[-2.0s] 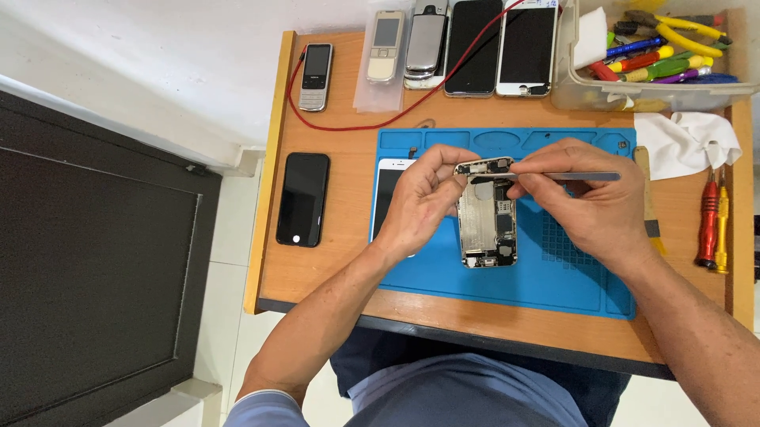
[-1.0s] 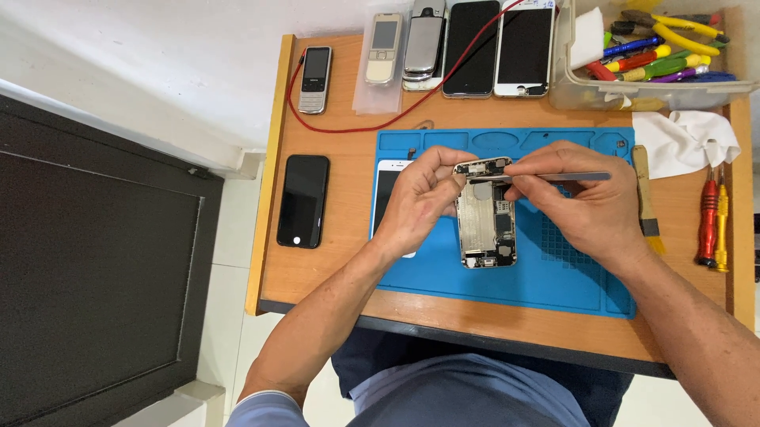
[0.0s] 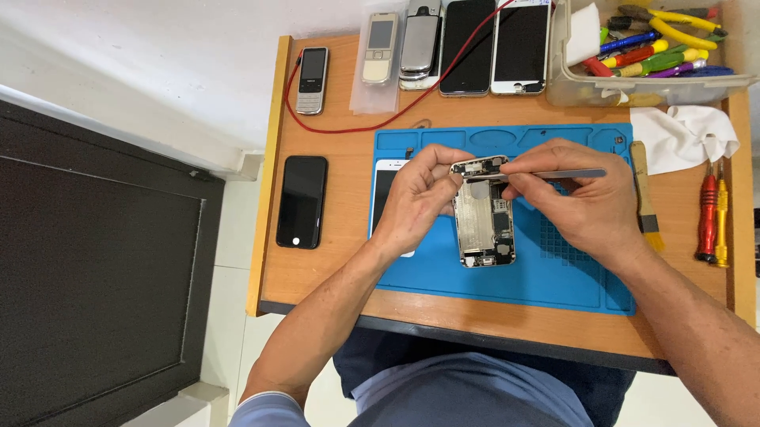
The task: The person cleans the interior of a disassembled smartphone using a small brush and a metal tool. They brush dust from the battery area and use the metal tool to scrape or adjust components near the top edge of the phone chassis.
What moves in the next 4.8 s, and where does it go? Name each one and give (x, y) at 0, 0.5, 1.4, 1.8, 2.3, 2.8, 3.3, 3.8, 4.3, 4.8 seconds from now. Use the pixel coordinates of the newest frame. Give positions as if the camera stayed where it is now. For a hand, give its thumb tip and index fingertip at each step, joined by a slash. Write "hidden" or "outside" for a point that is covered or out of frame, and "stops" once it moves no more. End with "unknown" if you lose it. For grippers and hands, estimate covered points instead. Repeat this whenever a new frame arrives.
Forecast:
opened smartphone chassis: (483, 212) (484, 211) (483, 221) (492, 228) (497, 235) stops
metal tweezers: (537, 174) (537, 174) (582, 177) hidden hidden hidden hidden hidden hidden hidden
left hand: (457, 177)/(472, 166) (460, 174)/(471, 166) (461, 185)/(476, 156) (471, 188)/(488, 158) (472, 198)/(487, 160) (474, 200)/(489, 162) stops
right hand: (509, 174)/(502, 172) (508, 173)/(502, 171) (553, 185)/(590, 178) (528, 170)/(516, 160) (495, 190)/(491, 176) (495, 195)/(493, 181) stops

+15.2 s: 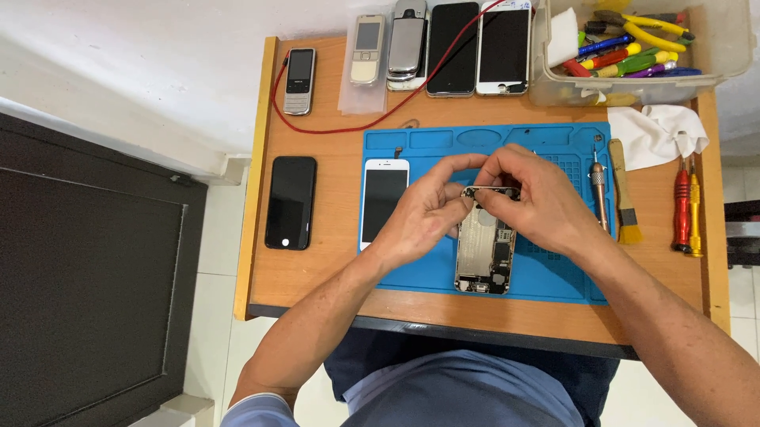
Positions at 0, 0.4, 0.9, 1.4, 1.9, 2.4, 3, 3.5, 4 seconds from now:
opened smartphone chassis: (486, 240) (487, 240) (486, 240) (487, 239) (486, 239) (486, 240) (486, 240) (486, 239) (483, 194)
left hand: (465, 205)/(484, 162) (465, 205)/(483, 160) (466, 203)/(483, 159) (465, 204)/(484, 161) (464, 204)/(483, 162) (465, 204)/(482, 163) (467, 204)/(484, 162) (463, 205)/(482, 158) (443, 176)/(458, 142)
right hand: (481, 195)/(483, 188) (481, 197)/(482, 187) (481, 203)/(480, 188) (478, 202)/(481, 188) (479, 202)/(481, 188) (481, 198)/(481, 190) (481, 199)/(482, 191) (481, 196)/(479, 188) (498, 182)/(497, 183)

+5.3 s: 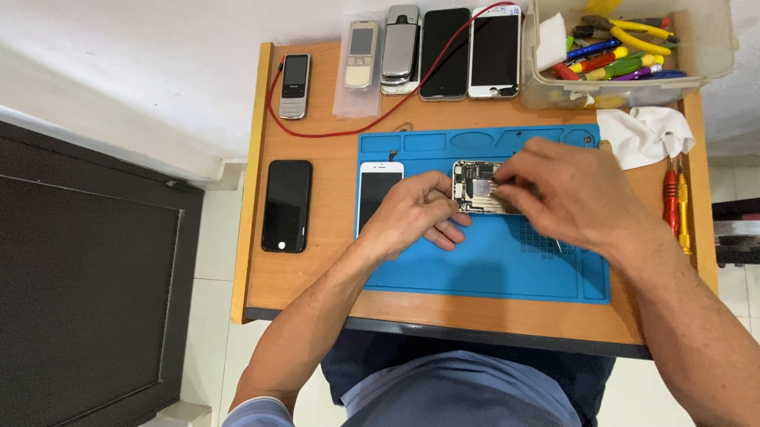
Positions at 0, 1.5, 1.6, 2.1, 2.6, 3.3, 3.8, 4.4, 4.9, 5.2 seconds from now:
opened smartphone chassis: (508, 189) (490, 164) (492, 174) (497, 183) stops
black precision screwdriver: hidden (560, 207) (556, 168) stops
left hand: (457, 207)/(463, 204) (440, 194)/(439, 182) (442, 202)/(443, 189) (445, 204)/(454, 186) (444, 202)/(453, 184) (442, 203)/(451, 185) (442, 201)/(451, 183) stops
right hand: (501, 187)/(501, 179) (553, 183)/(584, 188) (559, 160)/(582, 164) (473, 205)/(471, 210) (469, 206)/(466, 211) (469, 204)/(460, 207) (465, 209)/(456, 208) (465, 206)/(460, 209) (470, 205)/(466, 210) (500, 168)/(491, 164)

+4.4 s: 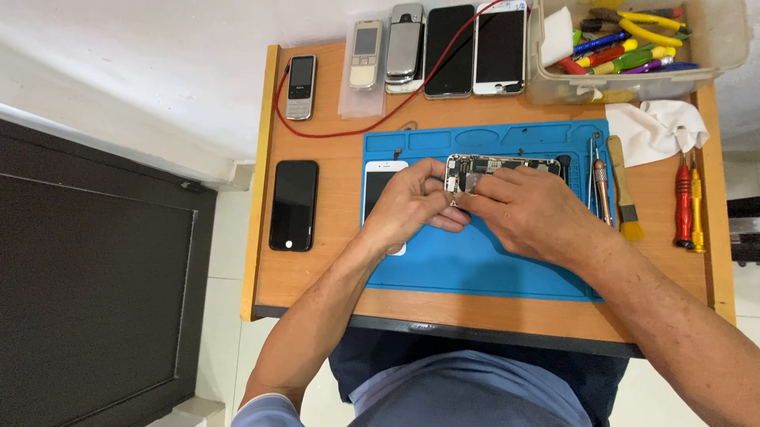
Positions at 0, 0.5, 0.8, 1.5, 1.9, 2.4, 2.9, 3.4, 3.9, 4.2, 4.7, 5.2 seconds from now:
opened smartphone chassis: (502, 183) (503, 182) (503, 182) (487, 172) (488, 177) (481, 188) (479, 166) (501, 154) (498, 156) (496, 156) (503, 166) (501, 168)
left hand: (449, 197)/(460, 177) (451, 200)/(460, 181) (452, 196)/(459, 180) (449, 182)/(450, 162) (446, 176)/(448, 162) (440, 166)/(441, 172) (426, 152)/(434, 155) (456, 197)/(451, 156) (449, 189)/(450, 159) (451, 189)/(448, 160) (452, 199)/(460, 163) (452, 198)/(459, 163)
right hand: (472, 204)/(466, 208) (477, 203)/(473, 208) (507, 166)/(497, 162) (516, 155)/(520, 155) (518, 162)/(523, 169) (509, 169)/(516, 179) (527, 147)/(517, 146) (555, 122)/(545, 115) (554, 125)/(541, 119) (546, 129)/(535, 125) (523, 154)/(532, 145) (525, 154)/(532, 145)

